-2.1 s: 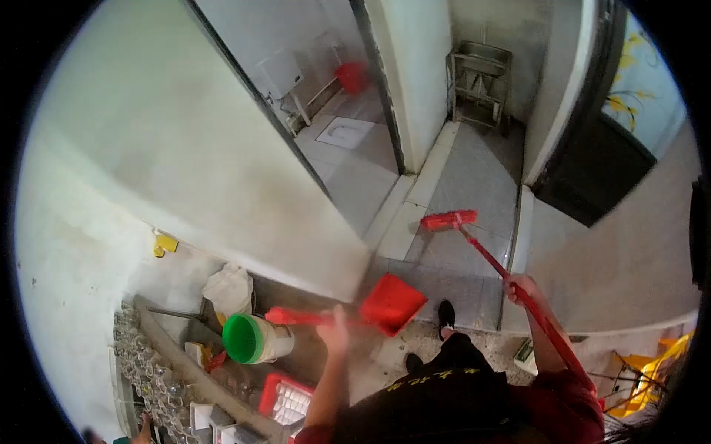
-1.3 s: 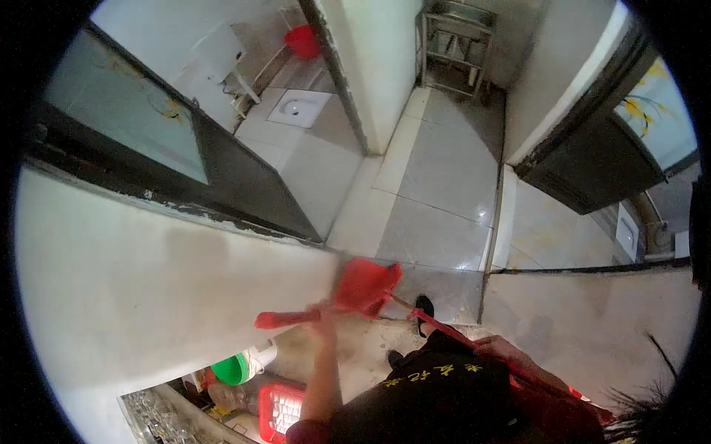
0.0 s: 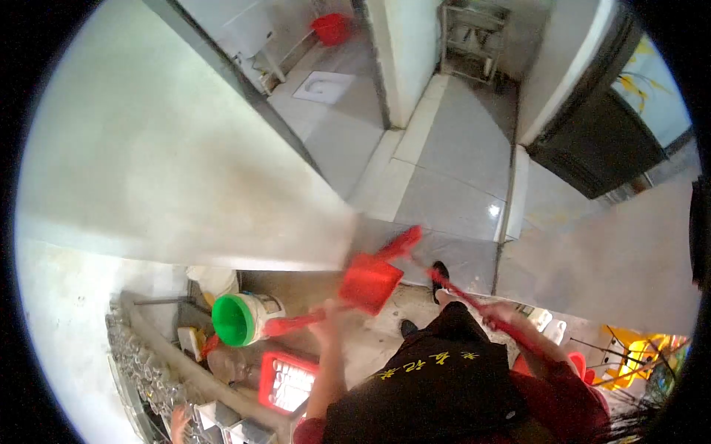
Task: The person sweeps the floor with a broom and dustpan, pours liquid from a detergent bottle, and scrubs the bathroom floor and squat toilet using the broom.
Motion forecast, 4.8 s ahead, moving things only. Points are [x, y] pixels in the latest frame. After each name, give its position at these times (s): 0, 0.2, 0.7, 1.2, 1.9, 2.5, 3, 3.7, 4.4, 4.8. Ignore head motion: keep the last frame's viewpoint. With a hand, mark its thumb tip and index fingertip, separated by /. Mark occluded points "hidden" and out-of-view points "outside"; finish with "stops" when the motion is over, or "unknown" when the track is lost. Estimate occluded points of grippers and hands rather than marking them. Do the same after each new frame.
red broom: [450, 286] [447, 320] [532, 218] [594, 197] [597, 189] [598, 192] [589, 170] [600, 187] [642, 228] [655, 218]
red long-handled dustpan: [355, 296] [359, 298] [439, 194] [491, 89] [548, 81] [617, 144] [635, 139] [632, 136] [664, 137] [672, 121]
dark door with yellow-flower glass panel: [622, 111] [622, 111] [622, 111] [622, 111] [622, 111] [615, 67] [612, 28] [616, 34] stops
left hand: [329, 304]/[326, 312] [333, 296]/[331, 303] [374, 167]/[374, 174] [448, 57]/[447, 61] [537, 68]/[533, 67] [610, 138]/[610, 135] [631, 123]/[628, 121] [629, 120]/[624, 120] [659, 107]/[658, 109] unknown
right hand: [481, 312]/[480, 317] [485, 347]/[479, 341] [567, 209]/[568, 212] [615, 168]/[617, 173] [614, 157]/[616, 162] [630, 182]/[629, 182] [627, 161]/[628, 163] [636, 173]/[638, 177] [668, 223]/[666, 221] [680, 205]/[678, 203]

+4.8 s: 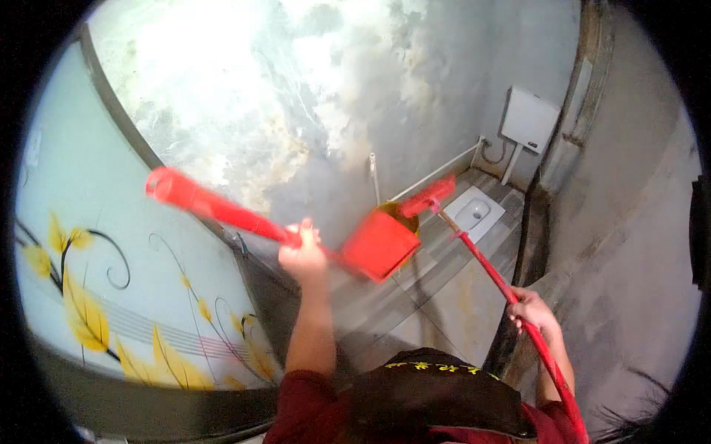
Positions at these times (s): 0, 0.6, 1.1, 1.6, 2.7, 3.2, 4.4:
red broom: [491, 272] [459, 221] [451, 208] [451, 208] [453, 223] [464, 268] [515, 311]
red long-handled dustpan: [350, 253] [376, 170] [366, 156] [344, 149] [349, 194] [347, 213] [452, 194]
left hand: [306, 220]/[305, 231] [348, 128]/[347, 138] [333, 135]/[333, 144] [323, 135]/[324, 144] [322, 166]/[322, 176] [324, 196]/[325, 206] [505, 157]/[491, 155]
right hand: [511, 310]/[505, 296] [480, 202]/[470, 197] [402, 173]/[389, 162] [383, 172]/[375, 167] [459, 218]/[457, 217] [483, 273]/[476, 270] [534, 327]/[530, 318]

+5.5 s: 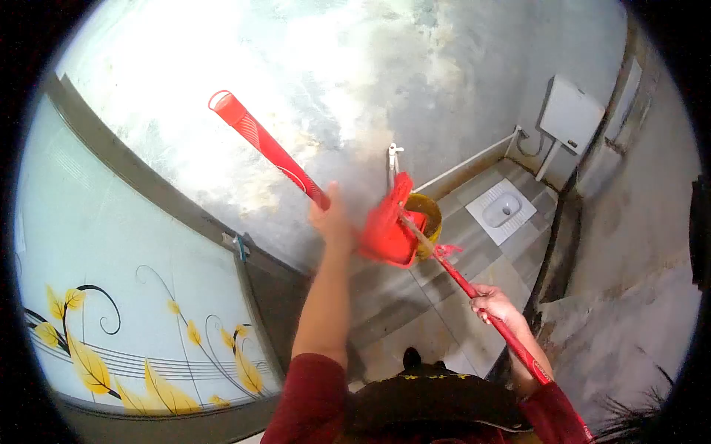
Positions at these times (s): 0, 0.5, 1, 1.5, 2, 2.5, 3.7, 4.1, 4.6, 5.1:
red broom: [458, 277] [445, 268] [475, 300] [536, 338] [535, 342] [500, 289] [473, 293] [453, 284] [460, 299] [495, 336]
red long-handled dustpan: [369, 235] [359, 240] [354, 250] [441, 246] [448, 229] [372, 230] [359, 246] [352, 245] [341, 258] [368, 295]
left hand: [330, 185]/[334, 198] [327, 195]/[329, 208] [315, 221]/[317, 227] [507, 192]/[494, 184] [460, 158]/[450, 163] [295, 197]/[303, 210] [304, 215]/[311, 225] [309, 220]/[317, 230] [255, 256]/[264, 272] [366, 269]/[360, 277]
right hand: [474, 303]/[467, 288] [464, 291]/[458, 279] [506, 336]/[501, 319] [536, 386]/[538, 368] [533, 388]/[533, 372] [517, 330]/[513, 311] [496, 331]/[490, 312] [480, 311]/[472, 300] [492, 336]/[485, 319] [508, 361]/[505, 350]

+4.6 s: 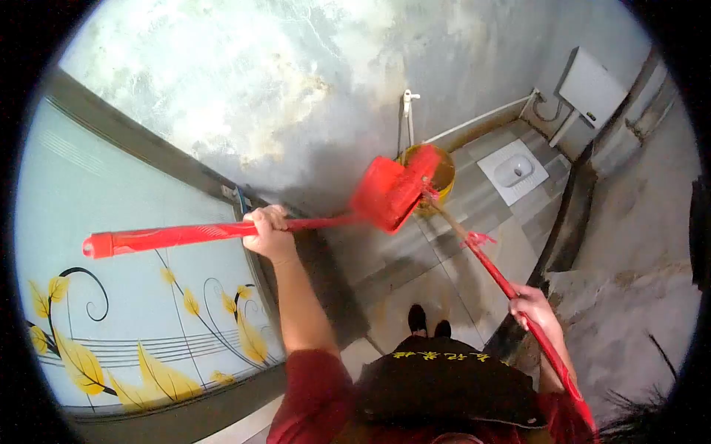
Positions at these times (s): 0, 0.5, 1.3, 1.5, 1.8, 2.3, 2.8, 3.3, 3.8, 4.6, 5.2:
red broom: [487, 263] [513, 305] [494, 259] [481, 239] [481, 196] [481, 196] [474, 191] [492, 258] [498, 317] [494, 372] [441, 432]
red long-handled dustpan: [358, 211] [384, 252] [356, 228] [351, 223] [350, 215] [347, 212] [338, 197] [322, 194] [348, 188] [399, 261] [424, 346]
left hand: [257, 210]/[268, 228] [382, 223]/[375, 231] [363, 224]/[354, 230] [354, 228]/[346, 235] [347, 221]/[343, 227] [344, 221]/[342, 228] [319, 204]/[321, 206] [249, 203]/[255, 209] [255, 195]/[271, 205] [260, 231]/[274, 236] [286, 307]/[299, 320]
right hand: [514, 306]/[506, 287] [523, 332]/[520, 320] [491, 254]/[489, 257] [470, 229]/[474, 234] [424, 154]/[425, 136] [409, 102]/[415, 93] [460, 196]/[466, 203] [499, 263]/[500, 269] [504, 323]/[505, 328] [492, 378]/[493, 383] [432, 443]/[431, 443]

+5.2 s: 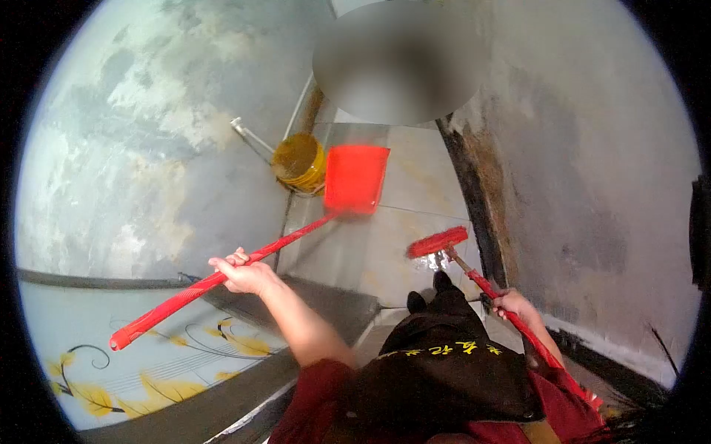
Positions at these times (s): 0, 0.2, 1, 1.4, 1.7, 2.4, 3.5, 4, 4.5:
red broom: [483, 284] [489, 312] [497, 376] [477, 352] [488, 348] [463, 252] [415, 152] [420, 163] [392, 154]
red long-handled dustpan: [333, 211] [361, 229] [441, 338] [424, 320] [398, 303] [347, 251] [291, 161] [245, 150] [239, 160]
left hand: [209, 261]/[228, 267] [230, 266]/[249, 273] [443, 322]/[435, 329] [424, 303]/[415, 312] [390, 278]/[384, 286] [316, 214]/[320, 229] [161, 218]/[179, 222] [173, 204]/[184, 204] [170, 202]/[180, 201]
right hand: [493, 303]/[493, 304] [500, 333]/[499, 332] [497, 390]/[496, 388] [477, 364]/[479, 366] [496, 373]/[494, 372] [468, 265]/[469, 269] [436, 166]/[437, 168] [446, 170]/[447, 172] [419, 160]/[418, 162]

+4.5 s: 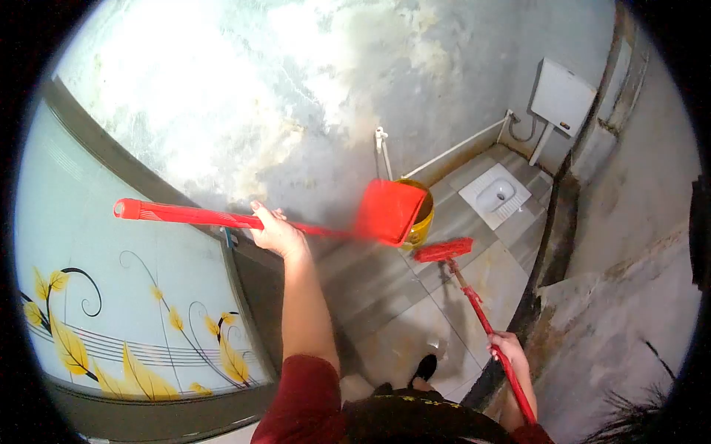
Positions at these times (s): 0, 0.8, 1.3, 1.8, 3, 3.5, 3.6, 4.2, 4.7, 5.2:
red broom: [480, 313] [437, 413] outside outside outside outside outside outside hidden hidden
red long-handled dustpan: [358, 228] [344, 270] [411, 352] outside outside outside outside outside outside outside
left hand: [255, 204]/[267, 213] [228, 234]/[239, 232] [257, 282]/[275, 285] [254, 381]/[274, 376] [297, 437]/[293, 436] outside outside outside outside outside
right hand: [492, 341]/[490, 340] outside outside outside outside outside outside outside outside outside

